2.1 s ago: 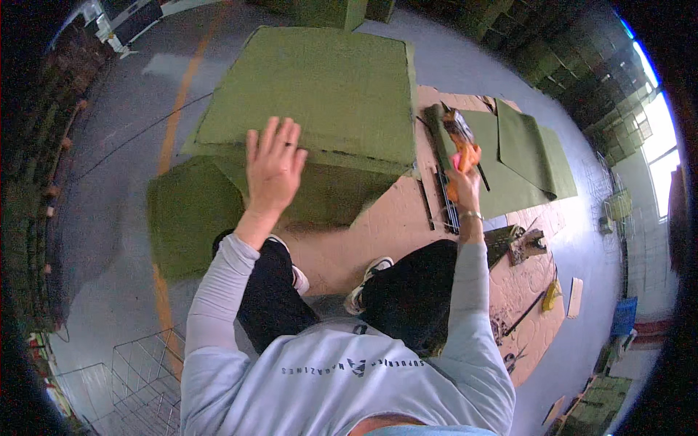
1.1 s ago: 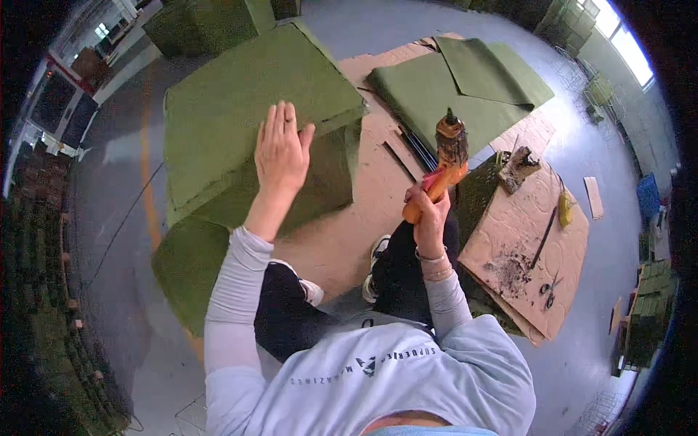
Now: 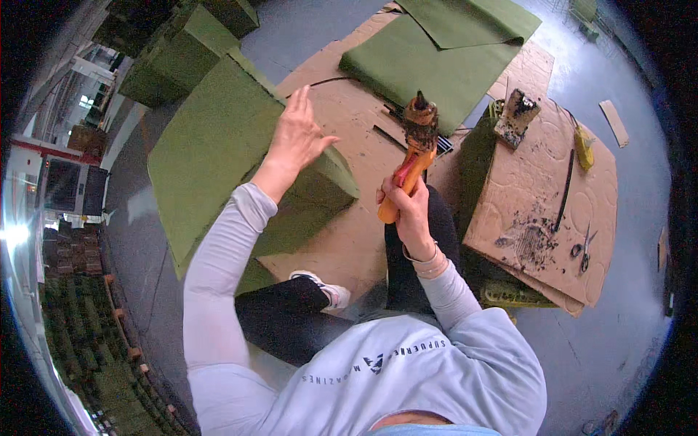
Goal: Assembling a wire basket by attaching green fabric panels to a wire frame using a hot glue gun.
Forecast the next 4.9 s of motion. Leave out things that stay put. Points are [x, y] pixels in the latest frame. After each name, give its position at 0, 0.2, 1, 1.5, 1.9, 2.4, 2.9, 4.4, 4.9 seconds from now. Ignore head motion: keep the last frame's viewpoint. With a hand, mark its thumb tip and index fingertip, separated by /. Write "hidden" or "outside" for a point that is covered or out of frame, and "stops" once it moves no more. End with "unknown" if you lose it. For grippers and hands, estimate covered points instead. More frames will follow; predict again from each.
orange hot glue gun: [416, 153] [420, 155] [424, 153] [416, 154] [422, 155] [426, 147] [337, 198] [326, 196] [320, 197]
left hand: [330, 127]/[310, 91] [357, 161]/[347, 123] [268, 191]/[230, 159] [263, 180]/[226, 150] [256, 200]/[226, 171] [248, 209]/[214, 187] [240, 208]/[235, 188] [237, 206]/[232, 205] [211, 210]/[198, 206]
right hand: [394, 188]/[398, 178] [398, 188]/[401, 178] [393, 186]/[400, 180] [385, 190]/[396, 180] [393, 191]/[406, 169] [398, 187]/[409, 170] [330, 236]/[340, 216] [324, 232]/[332, 219] [312, 239]/[325, 223]

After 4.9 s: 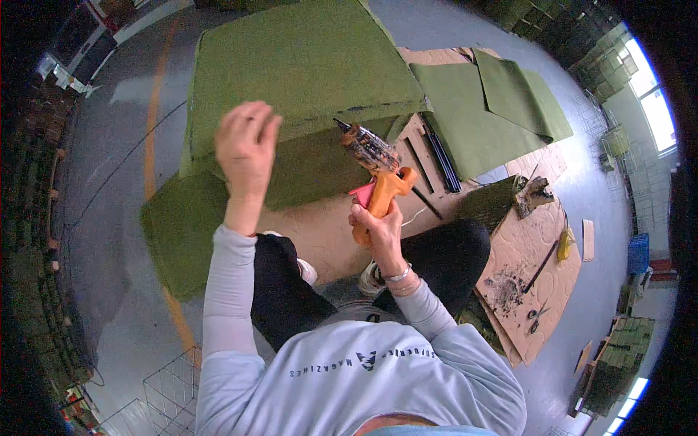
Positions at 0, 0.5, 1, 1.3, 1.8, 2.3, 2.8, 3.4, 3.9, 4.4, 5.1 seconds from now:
green fabric-covered wire basket: [305, 107] [305, 107] [305, 107] [305, 107] [305, 107] [305, 107] [306, 109] [322, 108] [319, 100] [296, 77] [287, 74]
orange hot glue gun: [383, 172] [396, 171] [382, 169] [384, 167] [392, 160] [408, 161] [383, 161] [423, 180] [478, 125] [426, 60] [415, 53]
left hand: [271, 120]/[259, 107] [249, 132]/[225, 107] [247, 137]/[222, 113] [233, 139]/[206, 122] [217, 135]/[188, 132] [211, 143]/[191, 138] [211, 113]/[195, 110] [282, 142]/[257, 111] [270, 137]/[284, 109] [230, 36]/[238, 20] outside
right hand: [356, 207]/[370, 197] [362, 204]/[388, 187] [356, 196]/[380, 182] [359, 192]/[383, 180] [369, 187]/[389, 177] [380, 186]/[396, 179] [363, 191]/[378, 179] [396, 203]/[414, 195] [448, 136]/[454, 130] [401, 63]/[401, 61] [391, 52]/[391, 49]

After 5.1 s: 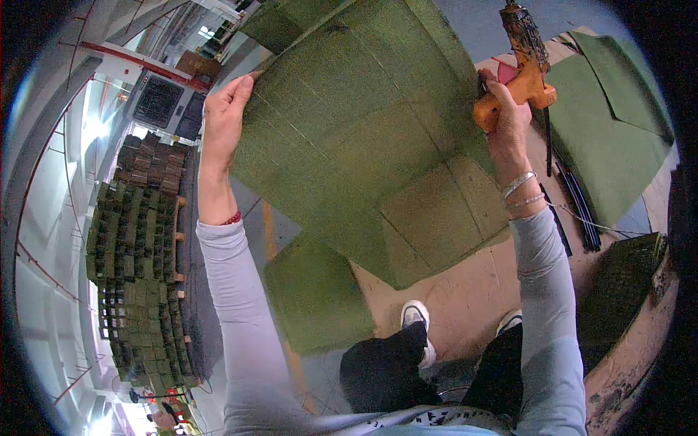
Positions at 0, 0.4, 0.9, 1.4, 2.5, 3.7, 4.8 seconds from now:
green fabric-covered wire basket: [369, 142] [361, 140] [365, 138] [371, 137] [352, 150] [337, 164] [404, 159]
orange hot glue gun: [523, 74] [523, 75] [526, 72] [528, 74] [528, 97] [522, 155] [239, 32]
left hand: [249, 78]/[253, 78] [235, 100]/[244, 92] [245, 102]/[248, 90] [275, 59]/[281, 50] [258, 133]/[252, 99] [202, 230]/[228, 227] [293, 261]/[306, 253]
right hand: [491, 82]/[490, 74] [492, 81]/[487, 74] [493, 82]/[491, 77] [495, 84]/[492, 78] [495, 103]/[495, 117] [496, 141]/[495, 155] [229, 89]/[252, 54]

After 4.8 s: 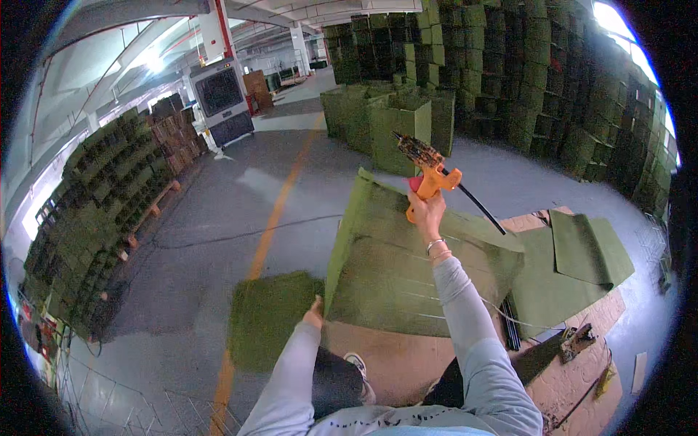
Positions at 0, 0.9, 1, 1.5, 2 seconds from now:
green fabric-covered wire basket: [420, 259] [380, 246] [383, 250] [384, 252] [376, 250]
orange hot glue gun: [430, 172] [555, 309] [559, 324] [592, 377] [572, 368]
left hand: [322, 292]/[329, 292] [314, 280]/[314, 283] [314, 271]/[311, 273] [310, 263]/[298, 259] [302, 264]/[291, 259]
right hand: [411, 190]/[424, 182] [538, 315]/[537, 311] [545, 331]/[544, 329] [576, 371]/[577, 375] [564, 358]/[563, 365]

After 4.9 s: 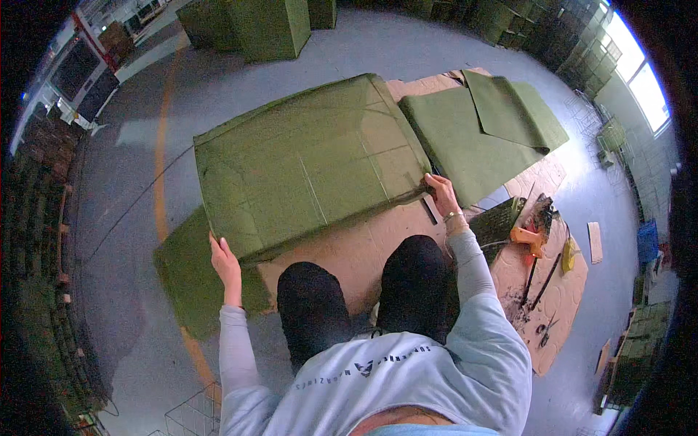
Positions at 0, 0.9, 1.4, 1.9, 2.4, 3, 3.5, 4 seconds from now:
green fabric-covered wire basket: [313, 166] [311, 181] [315, 177] [317, 178] [302, 126] [320, 141] [325, 151] [307, 173]
left hand: [220, 239]/[210, 233] [214, 220]/[194, 210] [277, 116]/[264, 106] [334, 88]/[322, 92] [232, 45]/[226, 54] [190, 137]/[206, 129] [197, 147]/[206, 141] [167, 175]/[187, 162]
right hand: [426, 173]/[422, 176] [435, 204]/[432, 211] [435, 211]/[434, 219] [426, 188]/[425, 194] [389, 107]/[401, 115] [357, 211]/[374, 206] [373, 207]/[393, 199] [399, 178]/[403, 168]

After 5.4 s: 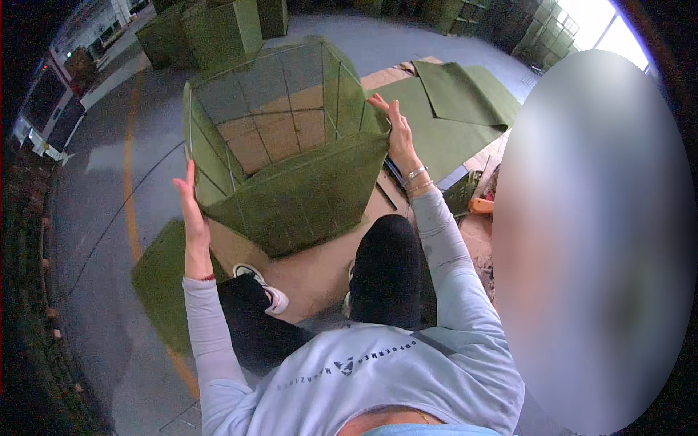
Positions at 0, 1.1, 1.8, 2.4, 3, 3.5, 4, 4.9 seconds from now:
green fabric-covered wire basket: [286, 147] [298, 141] [293, 136] [290, 149] [271, 160] [247, 175] [235, 189] [228, 207]
orange hot glue gun: [482, 205] [505, 215] [517, 241] hidden hidden [462, 159] [396, 164] [390, 201]
left hand: [172, 181]/[191, 160] [184, 109]/[181, 101] [259, 65]/[253, 64] [246, 67]/[241, 66] [226, 78]/[223, 75] [190, 98]/[184, 94] [188, 108]/[180, 103] [165, 137]/[153, 128]
right hand: [396, 102]/[374, 98] [490, 210]/[498, 214] [505, 234]/[503, 237] [300, 113]/[294, 107] [253, 168]/[244, 163] [254, 192]/[245, 188] [238, 232]/[227, 229] [256, 287]/[246, 284]

